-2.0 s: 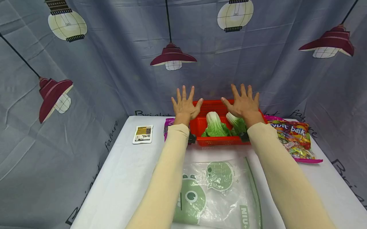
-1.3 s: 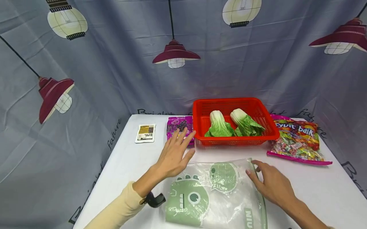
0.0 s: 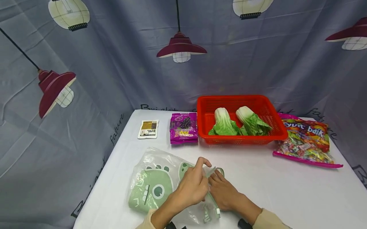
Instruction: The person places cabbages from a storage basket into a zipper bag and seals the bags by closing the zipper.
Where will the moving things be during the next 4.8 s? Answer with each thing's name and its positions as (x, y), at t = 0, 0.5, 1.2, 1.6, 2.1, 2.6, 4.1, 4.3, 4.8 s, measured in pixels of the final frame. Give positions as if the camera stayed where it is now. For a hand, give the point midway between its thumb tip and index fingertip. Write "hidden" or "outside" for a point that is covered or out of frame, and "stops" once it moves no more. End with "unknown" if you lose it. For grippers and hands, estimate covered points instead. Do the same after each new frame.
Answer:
clear zipper bag with green dinosaur print: (174, 188) (173, 187) (172, 183) (171, 183) (171, 182) (171, 180) (172, 182) (170, 182) (201, 180)
green and white napa cabbage: (224, 123) (224, 123) (222, 122) (221, 122) (231, 109) (235, 177) (207, 180) (207, 181) (200, 174)
left hand: (211, 171) (200, 167) (199, 165) (198, 165) (198, 163) (198, 161) (204, 165) (199, 163) (178, 146)
right hand: (206, 190) (204, 186) (227, 118) (230, 119) (243, 108) (244, 170) (223, 173) (221, 175) (236, 145)

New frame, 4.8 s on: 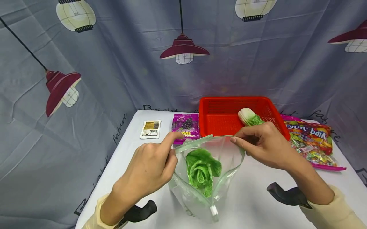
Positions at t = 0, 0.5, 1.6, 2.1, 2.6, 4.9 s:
clear zipper bag with green dinosaur print: (202, 179) (193, 170) (204, 174) (204, 174) (203, 175) (197, 177)
green and white napa cabbage: (201, 173) (174, 190) (187, 192) (186, 192) (185, 192) (186, 197)
green and white napa cabbage: (252, 119) (252, 119) (251, 121) (257, 108) (263, 125) hidden
left hand: (180, 146) (180, 132) (206, 138) (207, 136) (207, 136) (185, 136)
right hand: (237, 146) (226, 133) (255, 120) (263, 105) (273, 128) unknown

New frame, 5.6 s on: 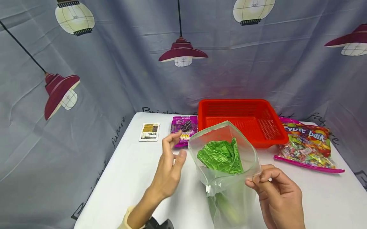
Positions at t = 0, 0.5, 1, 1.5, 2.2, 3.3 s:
clear zipper bag with green dinosaur print: (226, 177) (230, 179) (227, 177) (197, 179) (229, 169) (225, 172)
green and white napa cabbage: (225, 205) (228, 207) (226, 205) (178, 194) (206, 182) (205, 182)
green and white napa cabbage: (221, 162) (225, 164) (223, 161) (206, 175) (230, 176) (231, 175)
left hand: (188, 145) (216, 178) (204, 170) (184, 150) (203, 145) (195, 149)
right hand: (263, 178) (261, 191) (252, 182) (238, 146) (205, 150) (225, 157)

